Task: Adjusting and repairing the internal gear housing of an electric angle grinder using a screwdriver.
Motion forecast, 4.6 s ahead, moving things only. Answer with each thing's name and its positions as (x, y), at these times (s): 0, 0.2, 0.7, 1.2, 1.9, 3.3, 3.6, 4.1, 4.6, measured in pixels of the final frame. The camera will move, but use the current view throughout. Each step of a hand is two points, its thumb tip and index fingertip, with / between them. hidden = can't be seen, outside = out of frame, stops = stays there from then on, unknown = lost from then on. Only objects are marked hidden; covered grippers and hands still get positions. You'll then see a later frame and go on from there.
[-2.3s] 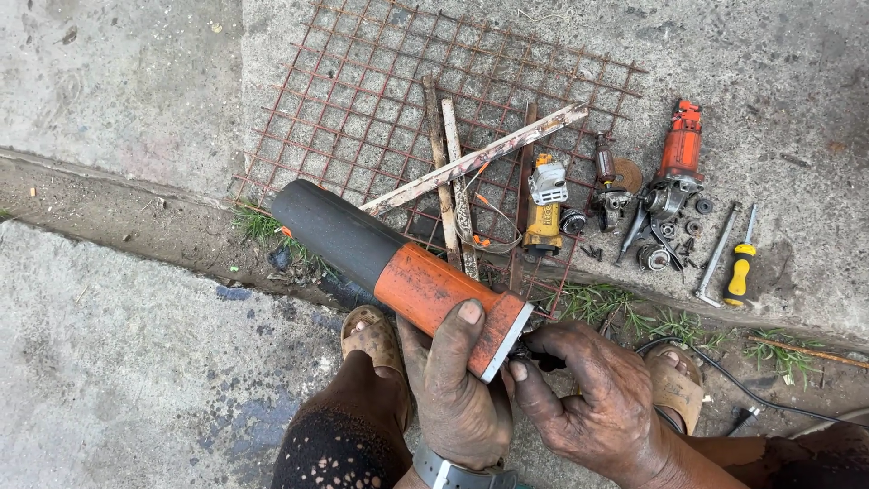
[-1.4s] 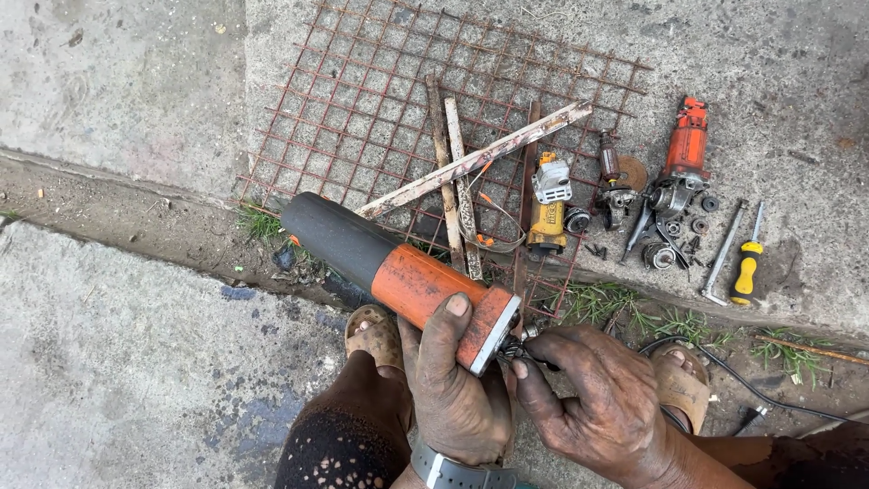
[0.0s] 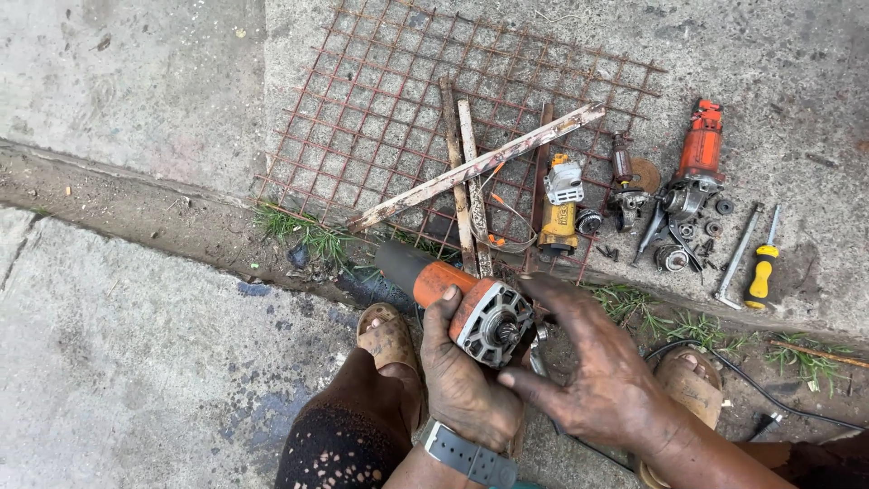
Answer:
orange and grey angle grinder body: (445, 289) (453, 296) (378, 452) outside outside outside outside outside outside
small steel pinion gear: (505, 330) (513, 343) outside outside outside outside outside outside outside
small metal nut: (509, 333) (517, 346) hidden hidden outside outside outside outside hidden
left hand: (451, 290)/(484, 288) (457, 302)/(492, 299) outside/(442, 392) outside outside outside outside outside outside
right hand: (506, 378)/(525, 281) (498, 387)/(511, 283) outside/(459, 387) outside outside outside outside outside outside

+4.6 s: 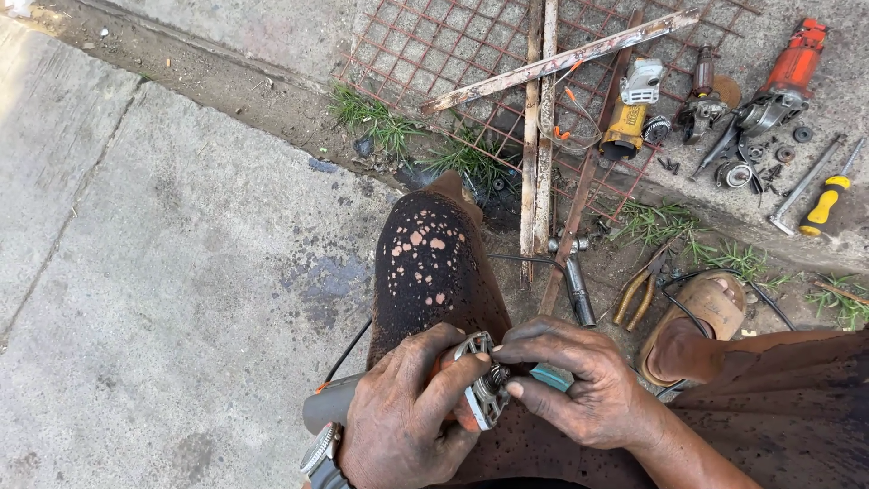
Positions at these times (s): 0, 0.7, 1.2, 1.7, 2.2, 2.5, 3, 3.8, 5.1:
small metal nut: hidden hidden hidden hidden (509, 375) (511, 372) (509, 374) (510, 375) (533, 353)
left hand: (466, 411)/(481, 355) (467, 401)/(481, 350) (484, 407)/(480, 355) (484, 410)/(484, 357) (475, 428)/(496, 379) (473, 424)/(494, 378) stops
right hand: (510, 386)/(496, 355) (504, 388)/(495, 368) (505, 399)/(499, 359) (511, 387)/(505, 362) (516, 378)/(517, 366) (518, 380)/(515, 361) (514, 382)/(514, 366) (515, 385)/(509, 364) (544, 364)/(534, 348)

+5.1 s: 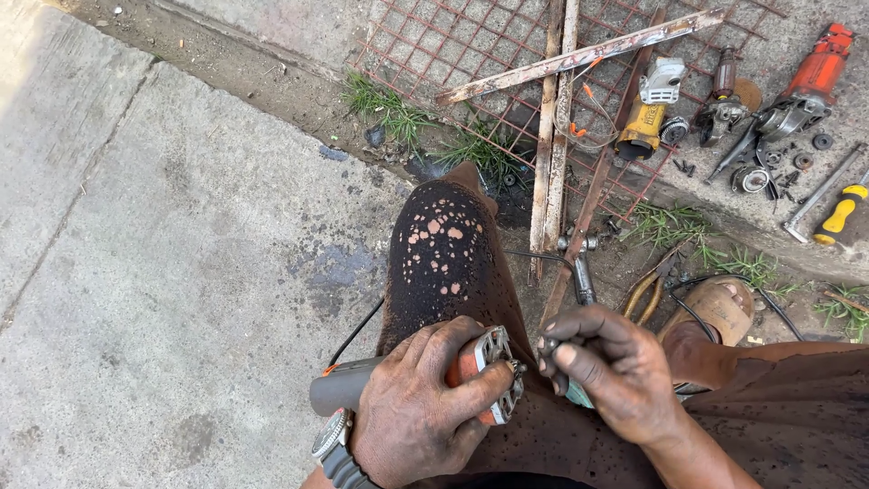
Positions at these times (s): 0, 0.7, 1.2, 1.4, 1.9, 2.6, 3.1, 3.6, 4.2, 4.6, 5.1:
small steel pinion gear: (516, 368) (517, 369) (518, 368) (517, 368) (513, 372) (501, 378) (493, 382) (495, 386) (508, 388) (515, 393) (529, 399)
small metal nut: (547, 346) (557, 358) (553, 357) (552, 357) (515, 344) hidden hidden hidden hidden hidden hidden
left hand: (482, 410)/(503, 372) (489, 411)/(506, 373) (491, 409)/(508, 370) (496, 406)/(509, 368) (511, 443)/(494, 347) (470, 401)/(474, 368) (438, 387)/(441, 363) (435, 389)/(441, 363) (440, 387)/(446, 361) (447, 396)/(453, 366) (462, 401)/(462, 392)
right hand: (559, 358)/(549, 342) (571, 357)/(550, 348) (568, 357)/(547, 346) (568, 356)/(544, 344) (531, 347)/(520, 335) (481, 403)/(473, 328) (518, 402)/(511, 361) (499, 400)/(494, 374) (520, 401)/(511, 374) (528, 404)/(518, 376) (539, 408)/(529, 380)

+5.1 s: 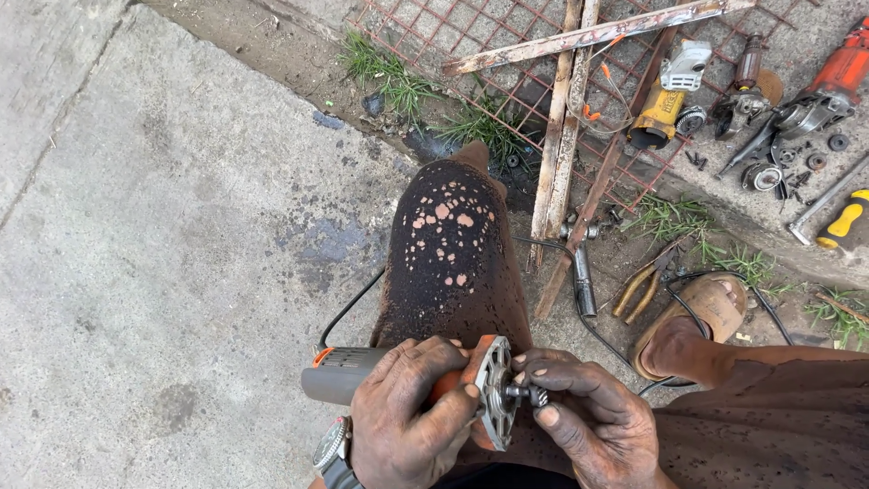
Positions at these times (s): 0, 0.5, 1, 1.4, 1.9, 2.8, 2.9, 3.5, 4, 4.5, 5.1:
orange and grey angle grinder body: (405, 383) (409, 356) (414, 348) (398, 332) (412, 265) (426, 246) (427, 242) (434, 235) stops
small steel pinion gear: (536, 397) (531, 332) (524, 322) (522, 312) (519, 274) (541, 257) (542, 253) (545, 257) (559, 272) (569, 277) (585, 280)
left hand: (472, 400)/(470, 389) (472, 302)/(471, 293) (455, 292)/(452, 283) (469, 249)/(468, 245) (508, 191)/(499, 196) (532, 168)/(521, 161) (537, 166)/(527, 155) (544, 164)/(535, 154) (546, 163)/(539, 147) (551, 162)/(539, 151) (551, 163)/(537, 159)
right hand: (547, 407)/(538, 377) (540, 347)/(536, 318) (534, 334)/(529, 307) (531, 321)/(526, 302) (531, 278)/(521, 273) (550, 258)/(542, 255) (551, 255)/(541, 255) (561, 259)/(543, 256) (578, 274)/(553, 259) (589, 278)/(562, 269) (541, 265)/(553, 239)

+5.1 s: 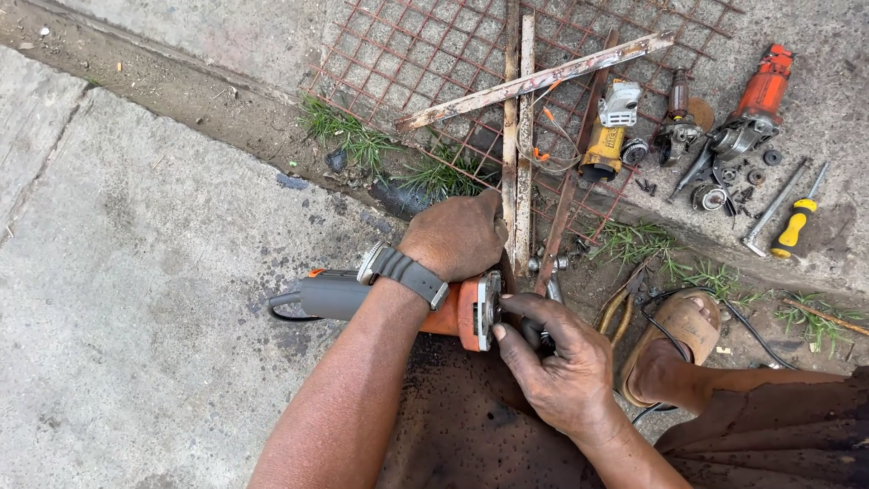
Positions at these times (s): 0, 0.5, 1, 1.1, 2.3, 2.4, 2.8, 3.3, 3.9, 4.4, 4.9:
orange and grey angle grinder body: (401, 303) (401, 303) (402, 304) (402, 304) (401, 322) (404, 330) (408, 341) (412, 343) (407, 337) (406, 330) (406, 325)
small dark spacer washer: hidden (502, 311) (568, 290) (571, 291) (565, 322) (566, 324) (578, 325) (593, 326) (586, 334) (591, 332) (588, 350)
left hand: (501, 223)/(489, 217) (500, 225)/(492, 215) (504, 225)/(494, 215) (507, 225)/(497, 214) (530, 231)/(532, 221) (539, 236)/(541, 228) (556, 267)/(565, 226) (563, 269)/(568, 244) (559, 254)/(562, 235) (555, 246)/(555, 235) (555, 244)/(558, 229)
right hand: (501, 331)/(509, 304) (507, 325)/(507, 305) (572, 296)/(577, 290) (576, 300)/(582, 294) (573, 331)/(573, 319) (573, 333)/(573, 321) (578, 338)/(579, 319) (594, 334)/(591, 323) (590, 343)/(585, 331) (598, 342)/(592, 335) (598, 361)/(595, 352)

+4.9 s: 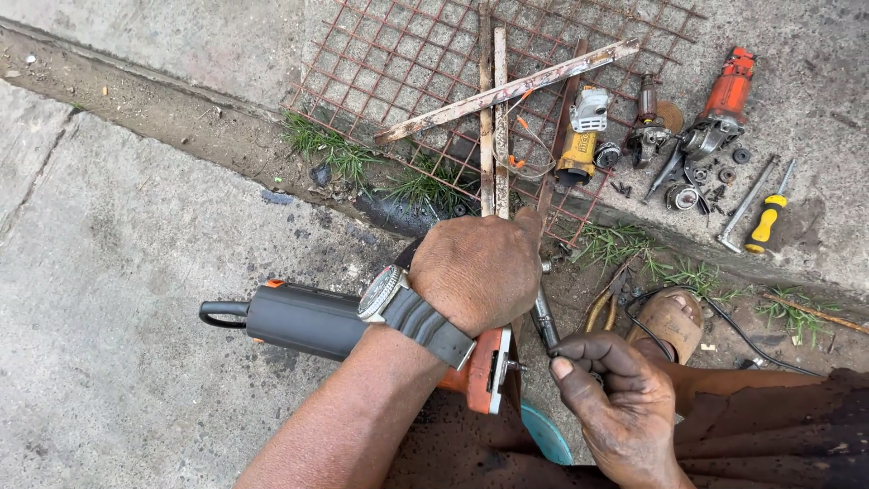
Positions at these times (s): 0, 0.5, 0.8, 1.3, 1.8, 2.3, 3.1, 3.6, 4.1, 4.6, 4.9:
small steel pinion gear: hidden (591, 386) (589, 393) hidden hidden hidden (574, 380) (568, 376) (569, 388) (569, 400) (566, 396)
small dark spacer washer: (554, 353) (545, 360) (534, 372) hidden hidden hidden (516, 364) (516, 359) hidden hidden hidden
left hand: (517, 251)/(522, 236) (518, 244)/(521, 234) (528, 261)/(536, 229) (531, 259)/(540, 227) (531, 259)/(548, 200) (534, 257)/(547, 213) (529, 259)/(545, 196) (530, 252)/(526, 233) (531, 256)/(516, 239) (524, 263)/(519, 252) (525, 258)/(521, 245)
right hand: (564, 364)/(561, 355) (554, 369)/(555, 365) (542, 379)/(542, 382) (532, 372)/(530, 371) (528, 376)/(532, 373) (531, 376)/(528, 368) (527, 369)/(523, 366) (532, 365)/(525, 358) (530, 408)/(524, 377) (522, 383)/(526, 360) (528, 382)/(527, 358)

